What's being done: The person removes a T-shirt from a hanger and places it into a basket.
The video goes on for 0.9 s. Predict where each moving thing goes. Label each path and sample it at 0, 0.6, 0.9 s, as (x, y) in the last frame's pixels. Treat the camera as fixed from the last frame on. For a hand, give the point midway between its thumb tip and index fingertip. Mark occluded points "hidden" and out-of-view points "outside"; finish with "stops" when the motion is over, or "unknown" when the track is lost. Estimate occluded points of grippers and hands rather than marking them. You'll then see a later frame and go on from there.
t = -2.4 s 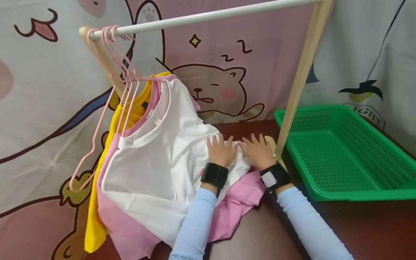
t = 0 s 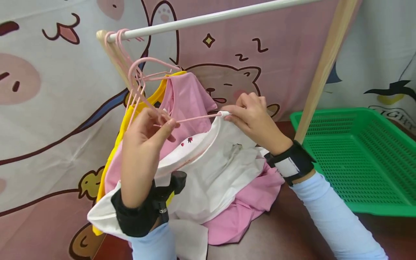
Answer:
pink hanger: (174, 124) (155, 138) hidden
left hand: (169, 122) (151, 137) unknown
right hand: (223, 115) (268, 87) unknown

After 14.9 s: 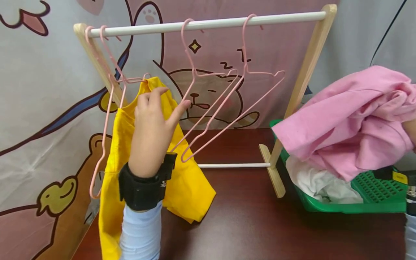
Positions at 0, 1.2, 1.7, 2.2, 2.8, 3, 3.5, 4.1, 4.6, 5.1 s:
pink T-shirt: hidden hidden (335, 162) (350, 163) stops
yellow T-shirt: (170, 162) (170, 162) (155, 168) (154, 164) (151, 166) (149, 166) (153, 175) (145, 183) (138, 179) (140, 169)
pink hanger: (126, 88) (126, 88) (124, 88) (126, 85) (117, 74) (112, 72) (110, 114) (77, 153) (65, 162) (57, 168)
left hand: (176, 94) (147, 89) (124, 87) (121, 83) (118, 64) (112, 64) (110, 106) (80, 139) (59, 156) (40, 161)

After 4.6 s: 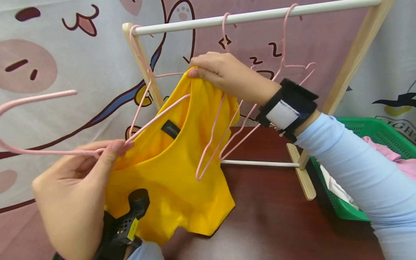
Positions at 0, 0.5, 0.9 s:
yellow T-shirt: (179, 166) (182, 156) (181, 153)
pink hanger: (124, 146) (117, 151) (111, 153)
left hand: (117, 141) (102, 145) (95, 148)
right hand: (191, 77) (204, 55) (212, 59)

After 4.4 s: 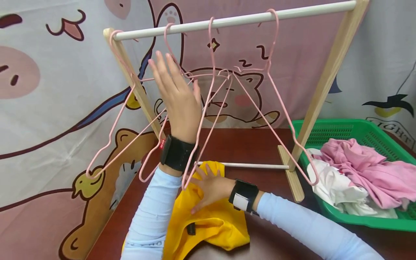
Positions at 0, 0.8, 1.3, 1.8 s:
yellow T-shirt: (205, 220) (210, 223) (226, 214) hidden
left hand: (183, 65) (200, 98) (198, 102) unknown
right hand: (187, 195) (196, 212) (223, 193) unknown

